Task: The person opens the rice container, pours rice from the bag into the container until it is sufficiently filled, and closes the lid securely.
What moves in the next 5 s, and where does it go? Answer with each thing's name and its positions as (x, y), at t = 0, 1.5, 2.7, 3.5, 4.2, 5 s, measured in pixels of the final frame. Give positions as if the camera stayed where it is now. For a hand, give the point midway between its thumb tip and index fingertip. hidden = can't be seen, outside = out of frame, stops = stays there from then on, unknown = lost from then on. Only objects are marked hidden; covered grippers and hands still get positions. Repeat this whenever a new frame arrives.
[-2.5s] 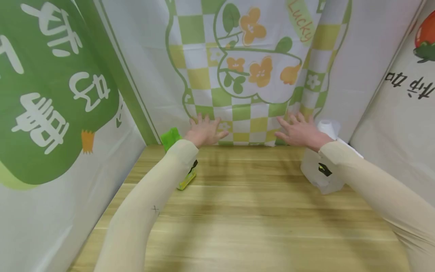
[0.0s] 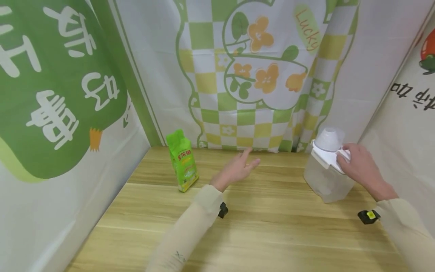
translucent rice container with white lid: (329, 168) (312, 165) (294, 169) (273, 175) (263, 176) (260, 177)
left hand: (249, 153) (272, 158) (265, 156) (248, 162) (238, 166) (236, 169)
right hand: (332, 151) (324, 151) (305, 153) (281, 158) (266, 159) (262, 160)

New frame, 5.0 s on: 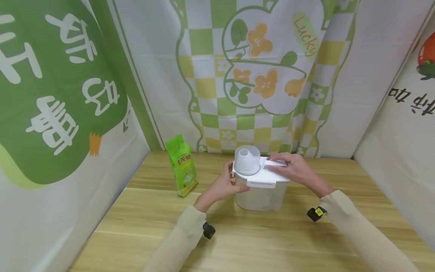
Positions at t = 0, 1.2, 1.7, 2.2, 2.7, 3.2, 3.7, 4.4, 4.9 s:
left hand: (236, 173) (234, 174) (236, 171) (238, 163) stops
right hand: (262, 164) (269, 176) (273, 181) (273, 187) (270, 185) stops

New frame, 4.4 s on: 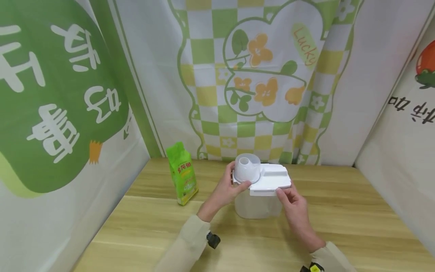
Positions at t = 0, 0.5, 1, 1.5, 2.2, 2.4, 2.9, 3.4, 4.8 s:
left hand: (238, 171) (238, 172) (238, 171) (237, 172) (237, 172) (236, 172) (236, 174) (235, 173) (232, 160)
right hand: (271, 191) (271, 191) (271, 191) (272, 192) (275, 189) (282, 185) (281, 175) (280, 177) (268, 187)

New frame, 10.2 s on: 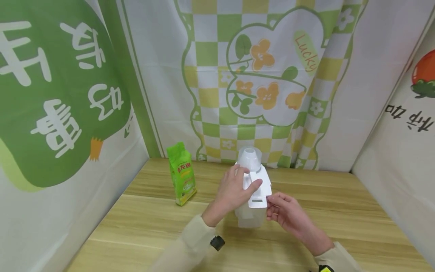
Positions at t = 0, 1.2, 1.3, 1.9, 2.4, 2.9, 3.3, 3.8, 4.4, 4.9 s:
right hand: (262, 198) (270, 190) (271, 188) (272, 177) (271, 178) (271, 181) stops

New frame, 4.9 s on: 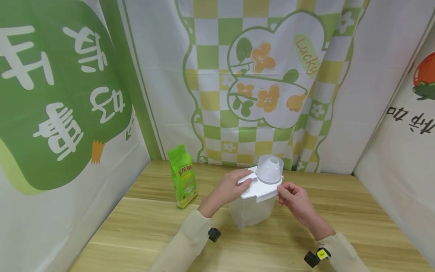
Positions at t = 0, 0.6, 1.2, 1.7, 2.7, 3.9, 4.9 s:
right hand: (271, 187) (272, 187) (272, 188) (272, 188) (279, 178) (274, 181) (276, 191)

